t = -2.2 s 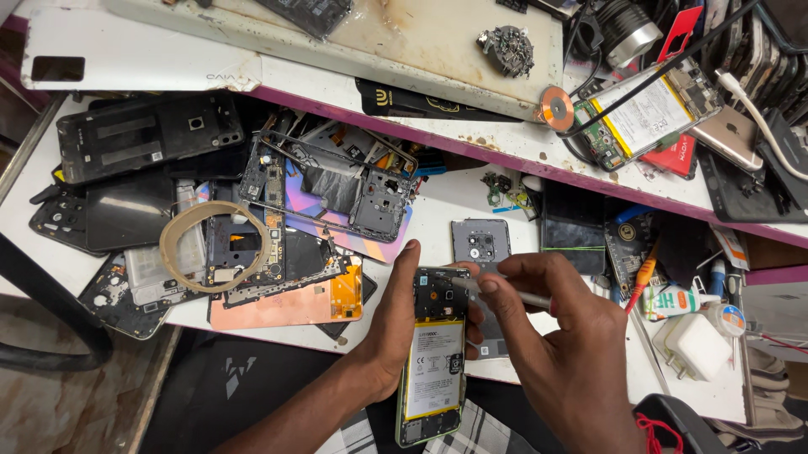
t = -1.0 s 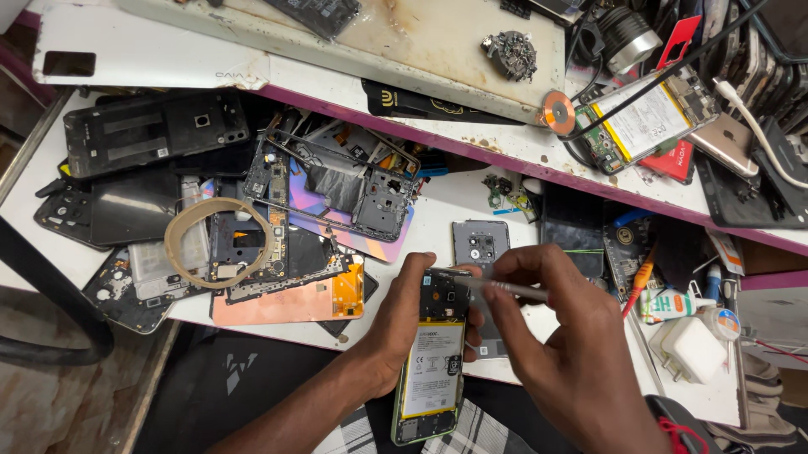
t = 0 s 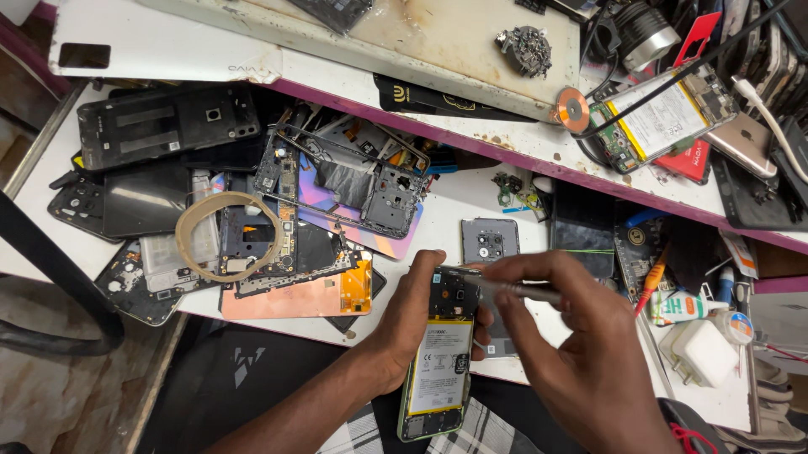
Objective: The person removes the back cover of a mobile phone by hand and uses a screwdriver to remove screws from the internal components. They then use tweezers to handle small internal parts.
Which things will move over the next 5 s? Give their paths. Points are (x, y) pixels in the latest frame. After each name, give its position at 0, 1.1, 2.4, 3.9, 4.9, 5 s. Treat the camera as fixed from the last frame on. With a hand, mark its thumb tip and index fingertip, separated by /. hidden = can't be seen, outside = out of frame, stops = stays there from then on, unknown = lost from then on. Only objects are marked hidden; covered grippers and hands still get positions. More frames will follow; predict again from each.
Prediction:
silver precision screwdriver with red cap: (520, 289) (534, 295) (535, 294) (543, 291) (548, 287) (541, 289)
right hand: (501, 304)/(499, 277) (523, 304)/(525, 284) (522, 295)/(534, 281) (533, 292)/(544, 271) (534, 283)/(551, 267) (526, 288)/(543, 269)

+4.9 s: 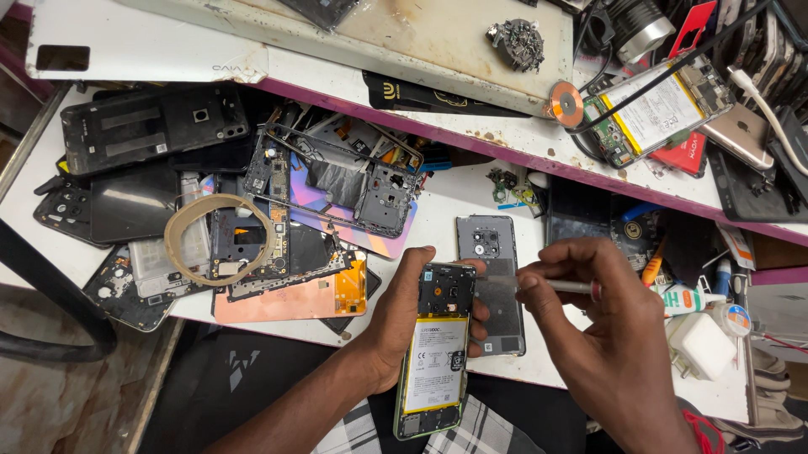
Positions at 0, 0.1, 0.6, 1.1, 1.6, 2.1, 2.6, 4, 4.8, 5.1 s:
silver precision screwdriver with red cap: (540, 284) (534, 286) (534, 286) (540, 285) (545, 276) (551, 283) (553, 287) (566, 278) (560, 286) (561, 285)
left hand: (425, 247)/(487, 273) (426, 248)/(486, 273) (425, 248)/(488, 272) (426, 248)/(488, 273) (428, 245)/(481, 253) (437, 251)/(491, 278) stops
right hand: (527, 280)/(543, 263) (518, 285)/(535, 266) (520, 284)/(536, 262) (526, 280)/(544, 259) (541, 271)/(560, 247) (546, 278)/(564, 252) (545, 278)/(566, 260) (559, 267)/(577, 250) (557, 269)/(566, 264) (558, 265)/(565, 260)

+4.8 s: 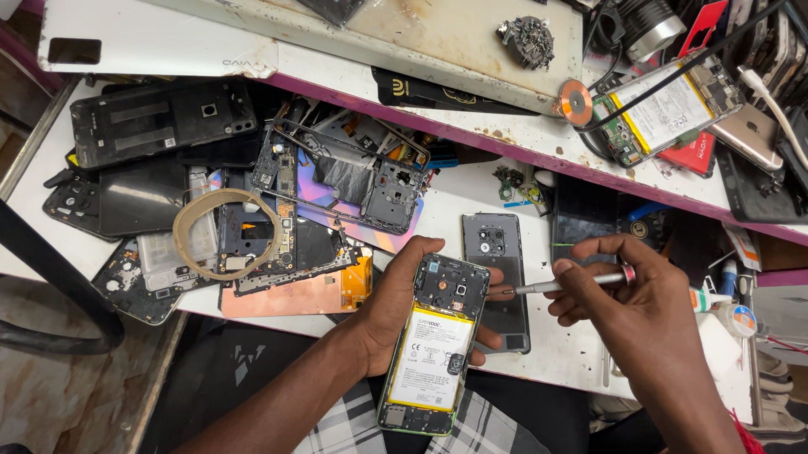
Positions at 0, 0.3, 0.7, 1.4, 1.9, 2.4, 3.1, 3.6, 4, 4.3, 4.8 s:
silver precision screwdriver with red cap: (566, 284) (567, 283) (566, 284) (573, 283) (572, 283) (571, 283) (569, 275) (578, 283) (557, 298) stops
right hand: (563, 266)/(572, 262) (565, 263)/(572, 258) (565, 266)/(572, 260) (570, 264)/(578, 257) (569, 264)/(578, 257) (568, 264)/(576, 257) (566, 264)/(582, 252) (577, 270)/(591, 257) (549, 281)/(557, 266) (548, 280)/(559, 269) (543, 281)/(552, 265)

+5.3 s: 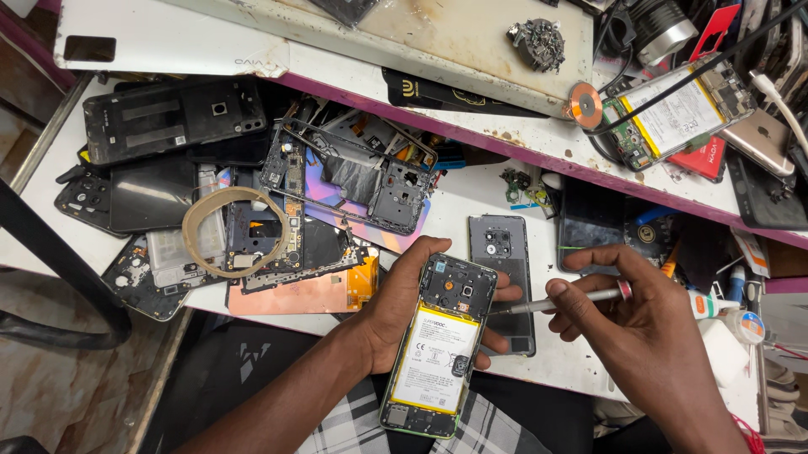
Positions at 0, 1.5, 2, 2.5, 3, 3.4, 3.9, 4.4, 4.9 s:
silver precision screwdriver with red cap: (563, 301) (564, 301) (566, 314) (551, 333) (551, 329) (533, 326) (515, 327) (508, 322) (511, 309)
left hand: (441, 240)/(507, 280) (441, 238)/(510, 283) (441, 241)/(510, 282) (442, 240)/(511, 284) (443, 242)/(509, 283) (443, 242)/(507, 284) (443, 243)/(505, 283) (441, 246)/(494, 278) (445, 240)/(490, 286)
right hand: (557, 291)/(567, 270) (558, 292)/(570, 271) (554, 320)/(569, 291) (526, 327)/(536, 311) (545, 337)/(561, 313) (511, 329)/(527, 305) (482, 328)/(496, 309) (463, 309)/(492, 299) (481, 318)/(497, 288)

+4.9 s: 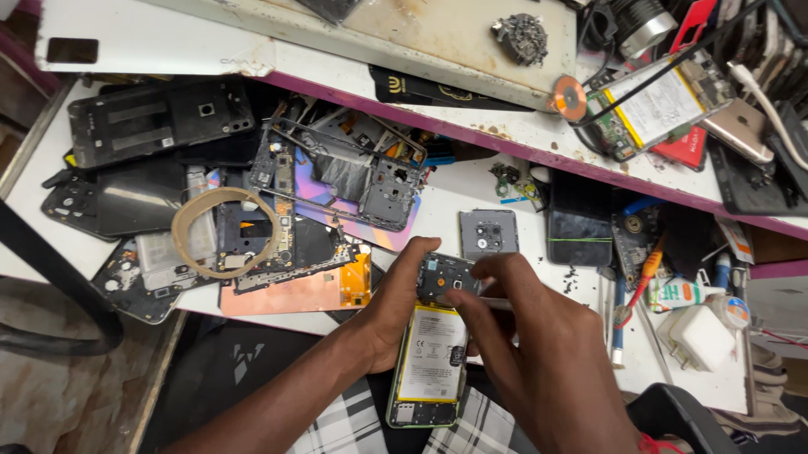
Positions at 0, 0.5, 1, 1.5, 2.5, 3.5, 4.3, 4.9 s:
silver precision screwdriver with red cap: (497, 304) (494, 311) (499, 312) (500, 306) (549, 289) (563, 279) (509, 299) (501, 307)
left hand: (432, 238)/(478, 283) (432, 244)/(478, 299) (434, 246)/(476, 294) (432, 244)/(483, 293) (431, 243)/(493, 279) (434, 239)/(495, 270) (439, 245)/(502, 281) (436, 250)/(494, 295)
right hand: (468, 314)/(483, 284) (448, 340)/(463, 292) (460, 342)/(459, 296) (475, 312)/(488, 283) (529, 288)/(551, 255) (550, 278)/(578, 247) (485, 294)/(511, 283) (468, 300)/(491, 284)

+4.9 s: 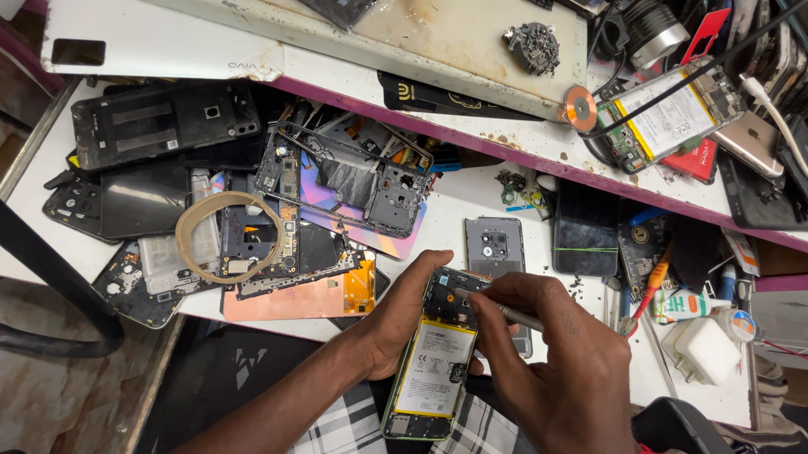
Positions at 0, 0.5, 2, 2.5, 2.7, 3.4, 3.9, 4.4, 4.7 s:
silver precision screwdriver with red cap: (509, 313) (510, 306) (512, 302) (522, 293) (521, 293) (513, 293) (514, 292) (523, 290) (534, 284)
right hand: (475, 305)/(499, 289) (484, 316)/(487, 296) (486, 304)/(507, 277) (503, 296)/(519, 264) (503, 295)/(520, 263) (496, 302)/(507, 284) (490, 303)/(511, 273) (503, 293)/(519, 268) (517, 284)/(539, 256)

